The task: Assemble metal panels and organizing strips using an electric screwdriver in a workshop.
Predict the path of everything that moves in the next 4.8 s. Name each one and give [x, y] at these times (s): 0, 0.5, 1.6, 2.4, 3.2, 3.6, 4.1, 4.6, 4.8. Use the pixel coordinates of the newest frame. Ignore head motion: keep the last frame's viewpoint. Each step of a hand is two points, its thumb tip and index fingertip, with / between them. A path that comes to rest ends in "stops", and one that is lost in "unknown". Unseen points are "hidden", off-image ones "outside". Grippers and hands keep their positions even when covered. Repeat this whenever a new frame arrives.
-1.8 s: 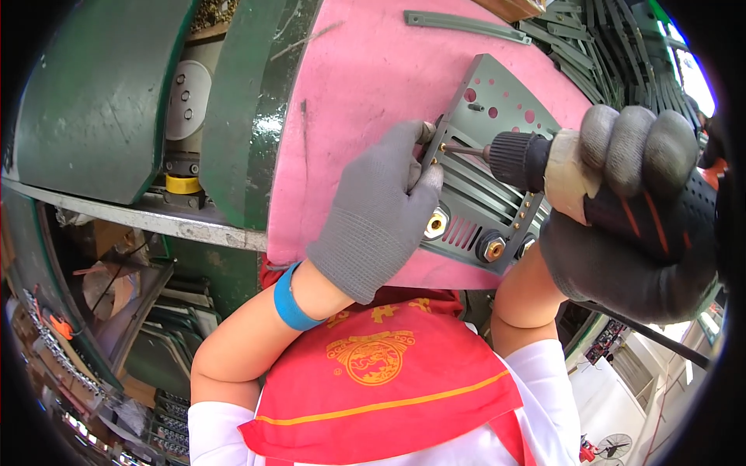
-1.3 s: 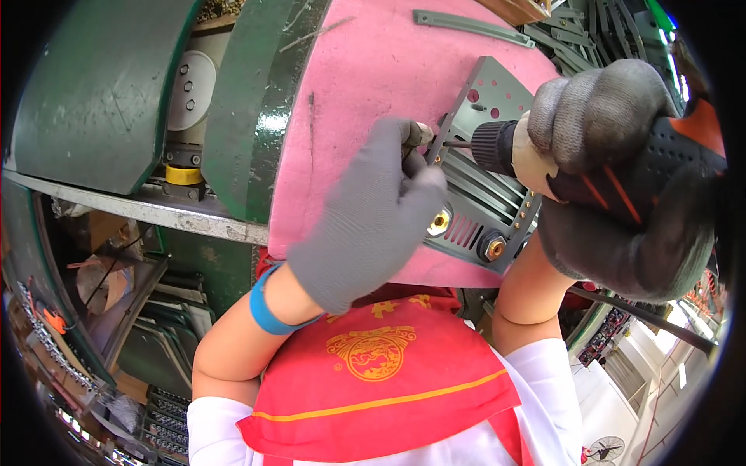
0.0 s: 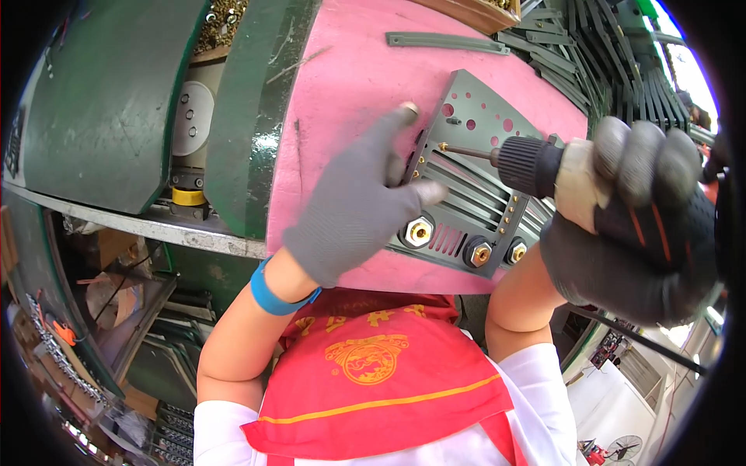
orange and black electric screwdriver: [624, 204] [583, 171] [673, 217] [679, 307] [646, 281] [628, 263] [613, 257] [608, 260] [630, 273]
grey vented panel with brass terminals: [466, 175] [467, 179] [421, 232] [363, 128] stops
small brass screw: [442, 147] [427, 147] hidden [312, 100] stops
small brass screw: hidden hidden hidden hidden [538, 210] [532, 211] [525, 220] hidden hidden
left hand: [431, 174]/[411, 125] [419, 178]/[415, 133] [390, 170]/[385, 146] [538, 193]/[528, 192] [536, 174]/[519, 184] [495, 252]/[496, 201] [501, 245]/[501, 208] [487, 226]/[492, 210] [506, 200]/[505, 207]
right hand: [714, 248]/[685, 201] [693, 235]/[639, 162] [504, 252]/[635, 78] [674, 353]/[712, 264] [664, 341]/[662, 308] [656, 314]/[638, 291] [645, 309]/[624, 283] [636, 336]/[645, 282] [619, 298]/[628, 240]

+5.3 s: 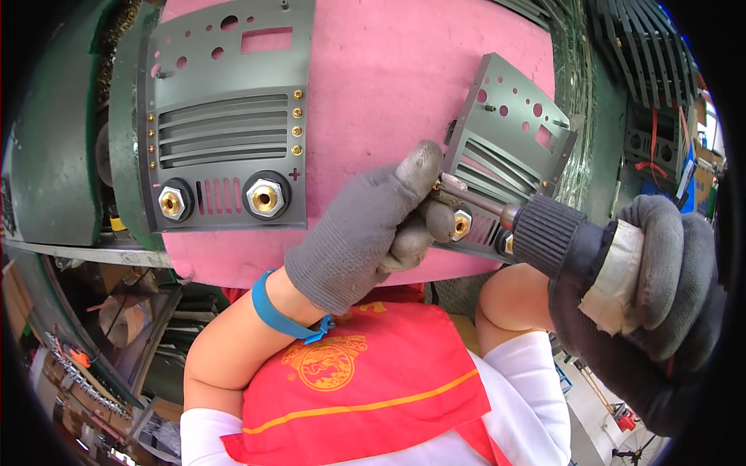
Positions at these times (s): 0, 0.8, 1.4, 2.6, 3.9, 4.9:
orange and black electric screwdriver: [647, 285] [615, 214] [637, 245] [640, 230] [652, 233] [651, 262]
small brass screw: [437, 184] [455, 163] hidden hidden hidden hidden
small brass screw: hidden hidden [417, 195] [491, 137] hidden hidden
small brass screw: hidden hidden hidden hidden [418, 172] [456, 165]
left hand: [416, 133]/[459, 204] [438, 212]/[431, 146] [409, 149]/[442, 147] [450, 188]/[444, 120] [413, 132]/[438, 128] [445, 116]/[467, 151]
right hand: [603, 276]/[633, 235] [649, 295]/[648, 225] [687, 342]/[658, 244] unknown

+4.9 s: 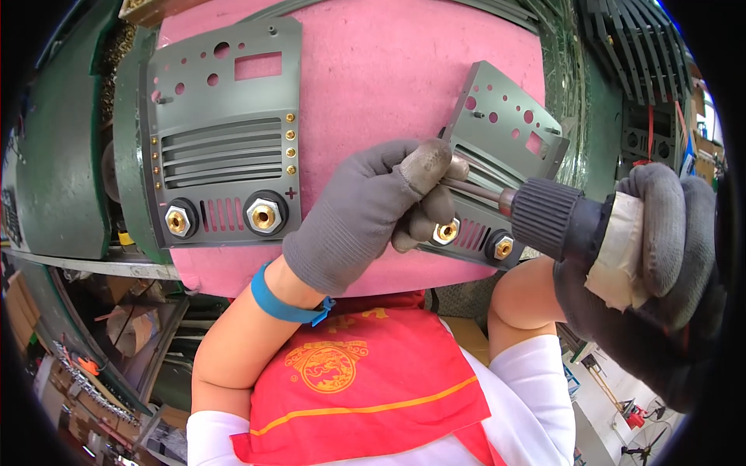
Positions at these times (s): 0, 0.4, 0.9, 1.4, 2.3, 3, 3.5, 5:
orange and black electric screwdriver: [647, 262] [615, 186] [625, 188] [608, 165] hidden hidden hidden hidden
grey vented panel with brass terminals: [224, 137] [224, 137] [224, 137] [224, 137] [224, 137] [202, 141] [411, 161] hidden
grey vented panel with brass terminals: [498, 169] [492, 170] [491, 168] [492, 169] [480, 169] [213, 133] [409, 151] [600, 185]
narrow grey strip: [280, 8] [280, 8] [280, 8] [280, 8] [280, 8] [280, 8] [280, 8] [254, 207]
small brass screw: [441, 179] [451, 142] [450, 136] [438, 137] hidden hidden hidden hidden
left hand: [426, 134]/[453, 164] [440, 186]/[432, 117] [437, 180]/[436, 120] [438, 180]/[433, 122] outside [128, 195]/[139, 172] [368, 261]/[355, 239] [219, 227]/[230, 202]
right hand: [654, 250]/[649, 296] [669, 255]/[658, 290] [687, 232]/[667, 224] [681, 236]/[658, 152] [568, 164]/[585, 148] [270, 129]/[303, 63] [506, 193]/[510, 144] [452, 31]/outside

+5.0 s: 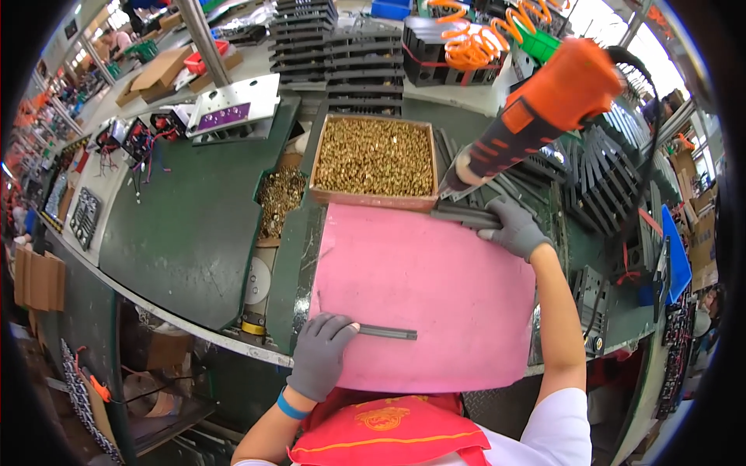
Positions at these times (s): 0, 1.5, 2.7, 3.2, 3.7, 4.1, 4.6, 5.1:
narrow grey strip: [375, 331] [361, 357] stops
narrow grey strip: hidden [453, 289] [451, 296] [457, 312] [450, 297] [441, 300] [382, 312] [375, 317]
narrow grey strip: hidden [467, 300] [458, 295] [460, 308] [442, 300] [446, 278] [437, 274] [402, 305]
narrow grey strip: hidden [450, 310] [457, 345] stops
narrow grey strip: hidden [409, 318] [402, 341] stops
left hand: [342, 341]/[355, 328] [383, 347]/[387, 328] [348, 331]/[354, 320] [414, 313]/[424, 302] [393, 322]/[399, 311] [409, 312]/[420, 298] [330, 314]/[341, 307] [315, 321]/[327, 306]
right hand: [483, 236]/[489, 210] [468, 323]/[465, 309] [494, 304]/[493, 283] [494, 319]/[494, 306] [497, 316]/[500, 289] [486, 310]/[487, 294] [453, 303]/[458, 279] [436, 322]/[424, 308]

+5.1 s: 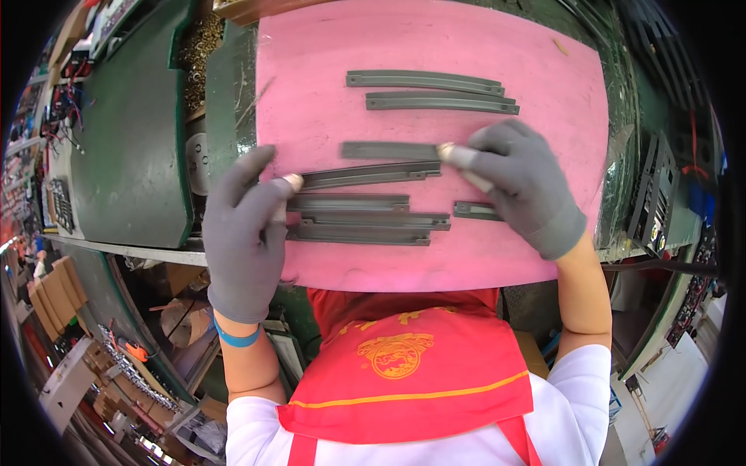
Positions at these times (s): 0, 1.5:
narrow grey strip: [359, 236] [395, 179]
narrow grey strip: [425, 80] [353, 114]
narrow grey strip: [443, 101] [377, 142]
narrow grey strip: [377, 220] [387, 165]
left hand: [274, 201]/[281, 176] [480, 229]/[437, 148]
right hand: [470, 176]/[448, 153] [347, 106]/[338, 108]

